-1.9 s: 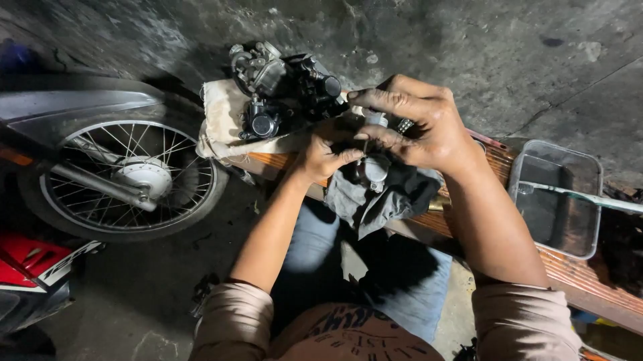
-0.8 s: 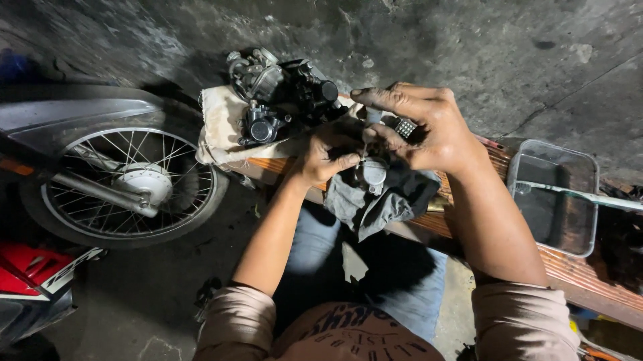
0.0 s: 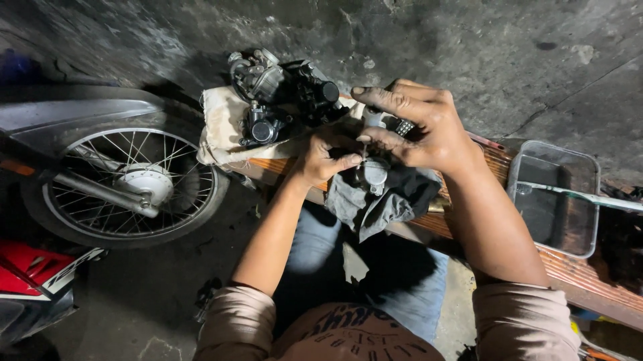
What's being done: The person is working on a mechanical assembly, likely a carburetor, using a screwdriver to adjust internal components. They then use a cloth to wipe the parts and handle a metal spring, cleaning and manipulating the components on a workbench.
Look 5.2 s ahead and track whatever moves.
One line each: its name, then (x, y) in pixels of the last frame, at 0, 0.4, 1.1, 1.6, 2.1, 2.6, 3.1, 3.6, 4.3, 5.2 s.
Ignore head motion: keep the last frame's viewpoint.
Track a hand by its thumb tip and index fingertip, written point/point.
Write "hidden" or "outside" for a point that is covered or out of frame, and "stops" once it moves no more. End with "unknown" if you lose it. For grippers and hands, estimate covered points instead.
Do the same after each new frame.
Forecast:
left hand: (365, 157)/(365, 153) (368, 155)/(366, 154) (368, 154)/(366, 149) (367, 155)/(365, 150) (370, 154)/(364, 152) (365, 154)/(364, 147) (369, 152)/(367, 150) (367, 153)/(364, 147) (360, 154)/(360, 139) (365, 152)/(364, 147)

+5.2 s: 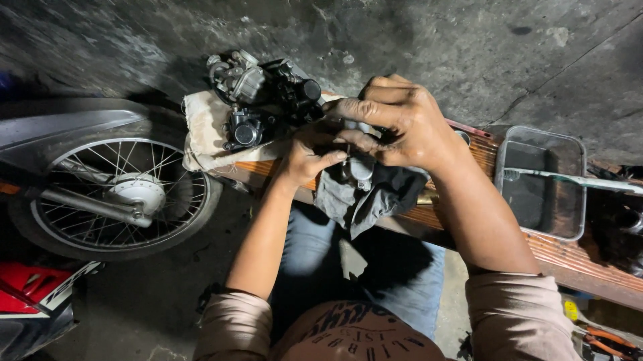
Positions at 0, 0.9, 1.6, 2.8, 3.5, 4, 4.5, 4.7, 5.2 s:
left hand: (349, 150)/(348, 145) (363, 175)/(357, 138) (362, 175)/(353, 148) (354, 171)/(352, 143) (353, 171)/(350, 145) (356, 173)/(345, 147) (364, 174)/(356, 140) (356, 172)/(350, 144) (359, 177)/(352, 141)
right hand: (341, 132)/(332, 111) (341, 132)/(330, 101) (338, 139)/(331, 108) (344, 129)/(335, 100) (338, 130)/(319, 103) (336, 135)/(323, 100) (338, 135)/(326, 102) (341, 136)/(327, 107) (343, 132)/(333, 113)

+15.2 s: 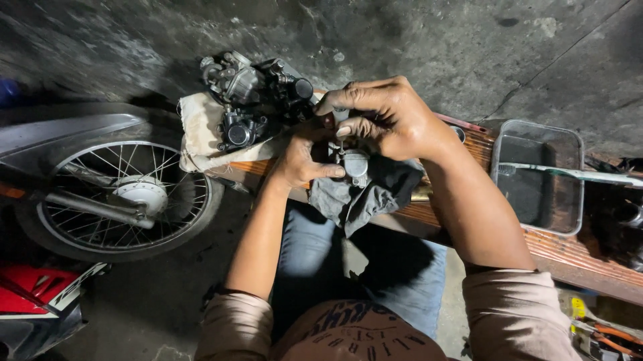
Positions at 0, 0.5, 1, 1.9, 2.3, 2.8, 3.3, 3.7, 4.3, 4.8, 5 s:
right hand: (329, 125)/(315, 105) (335, 130)/(323, 98) (334, 131)/(329, 101) (339, 126)/(328, 113) (330, 131)/(328, 93) (333, 131)/(328, 103) (336, 126)/(331, 102) (334, 123)/(330, 99) (340, 125)/(328, 114) (334, 139)/(324, 109) (330, 135)/(324, 103)

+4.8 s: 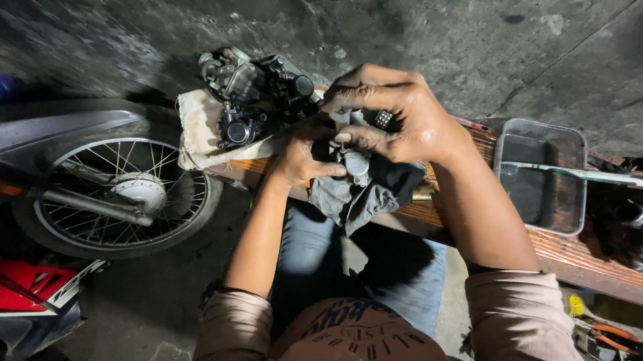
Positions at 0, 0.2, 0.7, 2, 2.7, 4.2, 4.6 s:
right hand: (336, 138)/(326, 107) (331, 134)/(325, 102) (334, 132)/(334, 102) (338, 126)/(329, 115) (330, 127)/(328, 99) stops

